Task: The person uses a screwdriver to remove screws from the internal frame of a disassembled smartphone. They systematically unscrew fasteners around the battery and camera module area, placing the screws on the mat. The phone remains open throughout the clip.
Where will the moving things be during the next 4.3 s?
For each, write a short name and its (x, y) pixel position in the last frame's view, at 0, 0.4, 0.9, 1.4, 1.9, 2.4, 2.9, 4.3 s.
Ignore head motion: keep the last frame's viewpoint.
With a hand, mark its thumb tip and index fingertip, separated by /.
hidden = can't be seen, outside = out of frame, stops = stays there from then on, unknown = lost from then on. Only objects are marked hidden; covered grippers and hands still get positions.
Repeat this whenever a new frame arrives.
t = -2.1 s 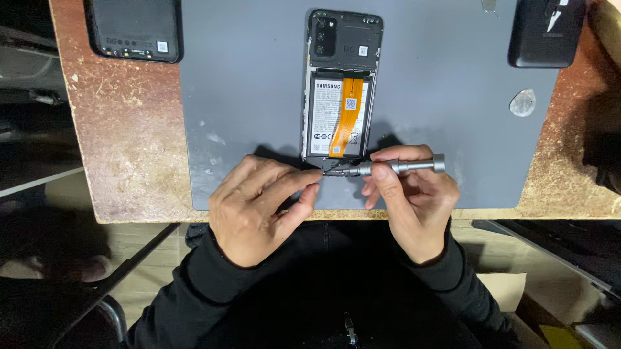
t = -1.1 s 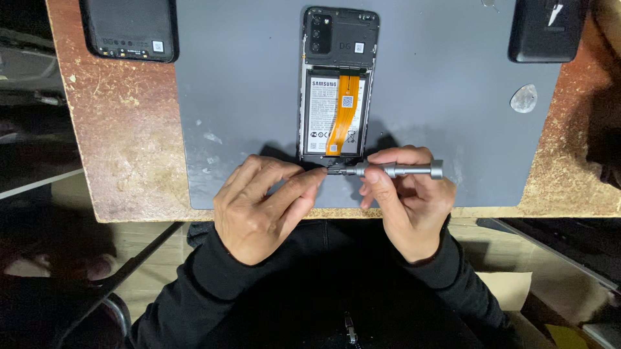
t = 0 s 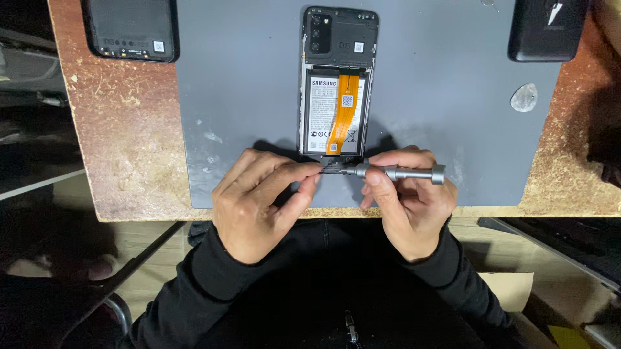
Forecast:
silver precision screwdriver: (392, 174) (392, 177) (387, 187) (382, 202) (386, 192) (388, 184) (387, 186) (382, 198)
right hand: (373, 171)/(378, 167) (371, 174)/(384, 168) (366, 181)/(376, 175) (358, 194)/(379, 187) (365, 191)/(376, 179) (369, 183)/(377, 173) (368, 185)/(379, 177) (352, 187)/(366, 177)

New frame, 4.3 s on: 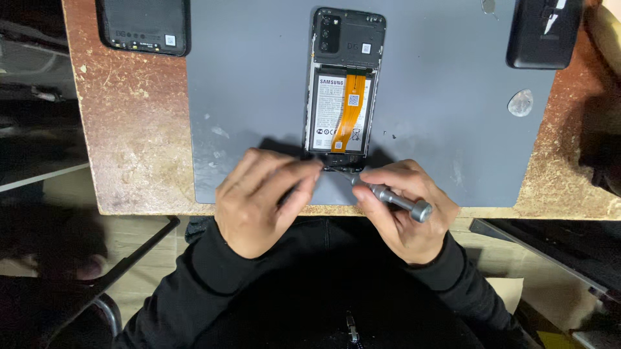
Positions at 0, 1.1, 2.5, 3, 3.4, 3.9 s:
silver precision screwdriver: (386, 195) (365, 195) (354, 199) (352, 182) (384, 174) (470, 160)
left hand: (315, 171)/(315, 164) (343, 189)/(339, 157) (342, 186)/(344, 147) (333, 177)/(335, 149) (349, 189)/(343, 145) (356, 204)/(352, 191)
right hand: (356, 184)/(370, 175) (328, 185)/(354, 180) (327, 204)/(332, 171) (328, 187)/(339, 166) (347, 183)/(360, 158) (443, 155)/(453, 151)

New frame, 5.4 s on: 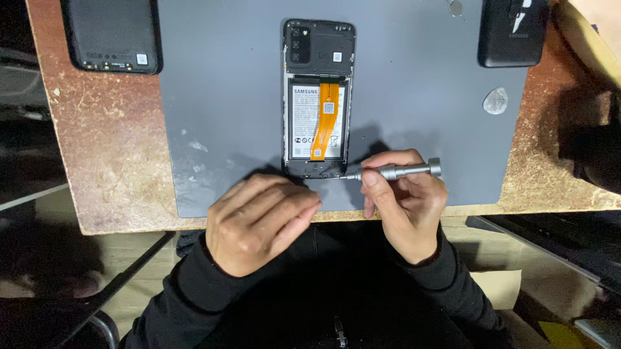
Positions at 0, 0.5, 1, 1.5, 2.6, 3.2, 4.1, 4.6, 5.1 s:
silver precision screwdriver: (391, 173) (384, 171) (383, 169) (383, 167) (384, 168) (354, 190) (352, 185) (353, 200) (351, 197)
left hand: (316, 199)/(315, 197) (306, 184)/(304, 186) (306, 181)/(305, 183) (307, 179)/(305, 181) (306, 176)/(306, 182) (336, 188)/(328, 176) (324, 189)/(326, 169) (341, 212)/(330, 161) (330, 195)/(333, 168)
right hand: (368, 172)/(367, 169) (362, 172)/(362, 169) (362, 169)/(362, 167) (360, 167)/(361, 165) (361, 167)/(364, 166) (320, 186)/(350, 181) (320, 188)/(356, 180) (326, 219)/(344, 168) (324, 196)/(344, 181)

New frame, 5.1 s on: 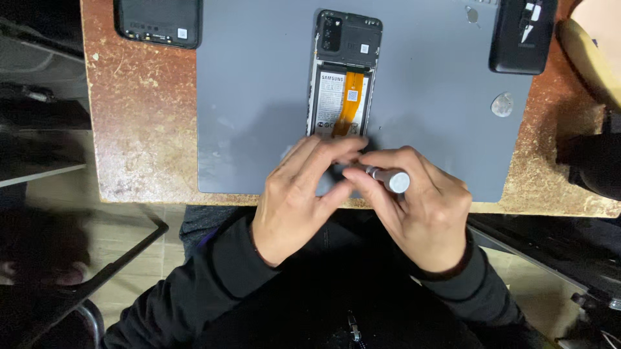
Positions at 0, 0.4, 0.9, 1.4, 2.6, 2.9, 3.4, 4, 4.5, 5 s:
silver precision screwdriver: (376, 174) (370, 182) (455, 146) (444, 140) (421, 169) (421, 169) (419, 170) (418, 171) (421, 175) (419, 177)
left hand: (356, 171)/(361, 145) (353, 174)/(362, 141) (334, 163)/(327, 155) (336, 161)/(328, 158) (342, 159)/(344, 158) (344, 160)/(346, 158) (351, 162)/(354, 157) (346, 161)/(363, 158) (350, 161)/(362, 159) (353, 157)/(357, 154)
right hand: (349, 172)/(370, 158) (337, 184)/(368, 166) (440, 138)/(445, 138) (432, 136)/(437, 132) (411, 168)/(412, 160) (411, 167)/(410, 162) (408, 169)/(406, 163) (407, 170)/(406, 162) (410, 173)/(412, 167) (405, 173)/(409, 168)

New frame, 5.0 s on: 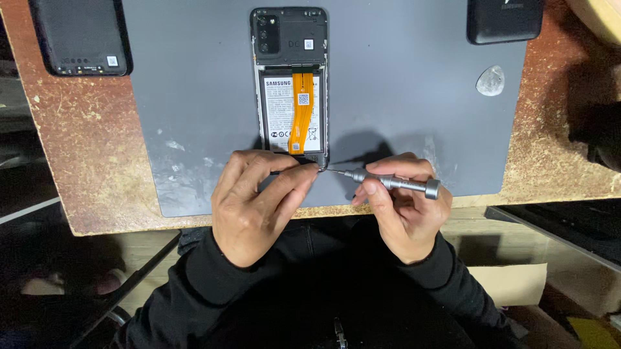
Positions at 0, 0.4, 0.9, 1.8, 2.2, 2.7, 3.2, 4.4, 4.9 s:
silver precision screwdriver: (387, 181) (382, 187) (382, 181) (404, 165) (399, 164) (397, 164) (394, 163) (380, 160) (356, 163)
left hand: (310, 168)/(311, 166) (308, 170)/(309, 165) (304, 171)/(307, 166) (284, 199)/(287, 185) (262, 188)/(250, 159) (262, 185)/(250, 157) (259, 184)/(249, 158) (275, 188)/(275, 164) (321, 182)/(313, 176)
right hand: (370, 179)/(377, 172) (360, 184)/(371, 177) (343, 182)/(361, 170) (364, 175)/(373, 175) (354, 181)/(367, 173) (350, 178)/(359, 174) (345, 178)/(361, 174) (325, 170)/(359, 177) (314, 203)/(344, 160)

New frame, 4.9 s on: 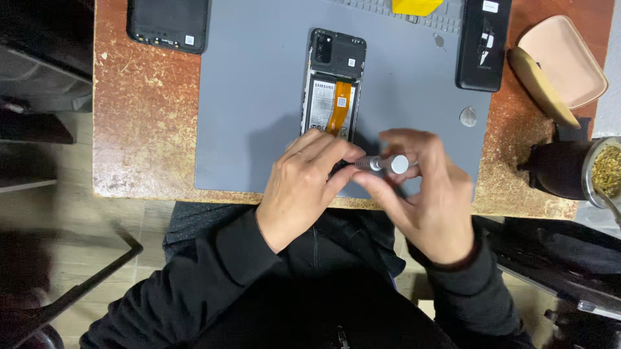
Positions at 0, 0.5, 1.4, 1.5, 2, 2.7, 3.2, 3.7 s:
silver precision screwdriver: (374, 163) (377, 170) (375, 163) (371, 163) (378, 163) (366, 122) (364, 136) (364, 136)
left hand: (357, 166)/(353, 160) (360, 179)/(362, 151) (353, 174)/(369, 141) (361, 175)/(366, 138) (360, 171)/(364, 143) (325, 160)/(308, 110) (302, 127)/(284, 68) (337, 65)/(340, 36)
right hand: (356, 178)/(387, 143) (350, 186)/(384, 159) (350, 162)/(392, 159) (368, 174)/(374, 149) (352, 167)/(388, 165) (364, 149)/(380, 118) (396, 141)/(419, 97) (367, 86)/(371, 42)

